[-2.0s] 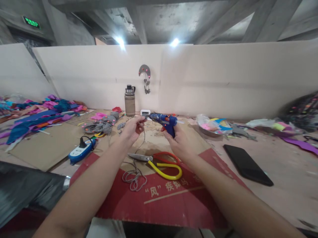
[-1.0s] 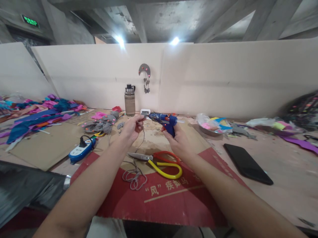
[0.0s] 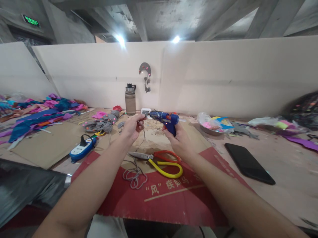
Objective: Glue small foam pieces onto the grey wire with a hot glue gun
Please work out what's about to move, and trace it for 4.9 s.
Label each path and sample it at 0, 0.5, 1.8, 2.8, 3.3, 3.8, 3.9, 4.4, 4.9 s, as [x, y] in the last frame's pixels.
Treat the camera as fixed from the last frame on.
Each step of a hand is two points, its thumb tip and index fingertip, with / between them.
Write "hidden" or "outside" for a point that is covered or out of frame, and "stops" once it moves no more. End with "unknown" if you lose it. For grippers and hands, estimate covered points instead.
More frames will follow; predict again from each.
blue hot glue gun: [167, 119] [167, 119] [168, 118] [170, 133] hidden hidden hidden hidden hidden
small blue and grey foam piece: [145, 117] [146, 117] [145, 116] [156, 119] [163, 126] [163, 125] [163, 124] [164, 126] [158, 121]
left hand: [145, 116]/[143, 116] [146, 117]/[144, 117] [145, 116]/[144, 116] [155, 119]/[154, 117] [163, 123]/[161, 124] [162, 123]/[160, 125] [163, 124]/[160, 125] [163, 122]/[163, 128] [158, 121]/[157, 123]
right hand: [165, 129]/[165, 122] [166, 129]/[165, 122] [166, 129]/[165, 125] [174, 126]/[175, 128] [168, 125]/[169, 131] [171, 122]/[166, 128] [166, 126]/[165, 130] [166, 130]/[167, 132] [158, 131]/[161, 124]

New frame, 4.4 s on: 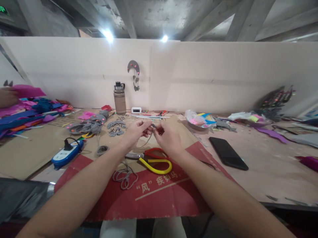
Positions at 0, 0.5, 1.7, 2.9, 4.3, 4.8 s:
small blue and grey foam piece: [153, 126] [147, 121] [135, 113] [119, 106] [154, 128] [149, 127]
grey wire: [125, 175] [125, 176] [127, 171] [119, 155] [132, 155] [134, 155]
left hand: [152, 122]/[152, 127] [147, 120]/[146, 123] [134, 114]/[134, 113] [119, 106]/[118, 107] [154, 128]/[155, 129] [152, 126]/[149, 127]
right hand: [155, 129]/[156, 131] [147, 131]/[150, 123] [153, 148]/[151, 141] [151, 156]/[148, 152] [159, 121]/[157, 119] [158, 122]/[161, 123]

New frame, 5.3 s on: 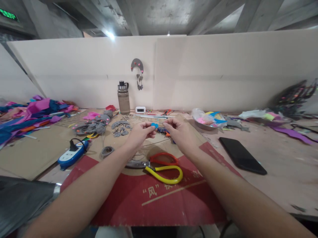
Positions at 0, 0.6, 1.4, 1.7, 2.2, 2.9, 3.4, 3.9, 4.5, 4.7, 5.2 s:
blue hot glue gun: [164, 132] [164, 132] [164, 132] [169, 133] [170, 122] [165, 116] stops
small blue and grey foam piece: [155, 126] [155, 126] [154, 126] [143, 115] [144, 116] [140, 115] stops
left hand: [158, 127]/[156, 126] [159, 127]/[157, 127] [157, 127]/[157, 130] [146, 116]/[145, 117] [147, 119]/[145, 118] [143, 117]/[139, 117] stops
right hand: [164, 123]/[165, 126] [164, 126]/[161, 127] [161, 127]/[159, 128] [170, 124]/[171, 128] [173, 129]/[172, 125] [163, 125]/[163, 126] stops

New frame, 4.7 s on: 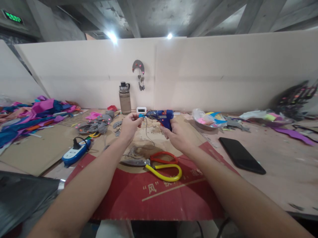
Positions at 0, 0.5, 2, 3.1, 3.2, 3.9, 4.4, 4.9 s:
blue hot glue gun: [163, 116] [164, 116] [164, 129] stops
small blue and grey foam piece: [142, 116] [141, 115] [155, 123] [158, 126] stops
left hand: [144, 118]/[142, 117] [144, 118]/[142, 117] [158, 125]/[155, 124] [160, 124]/[158, 126] [160, 125]/[158, 127] stops

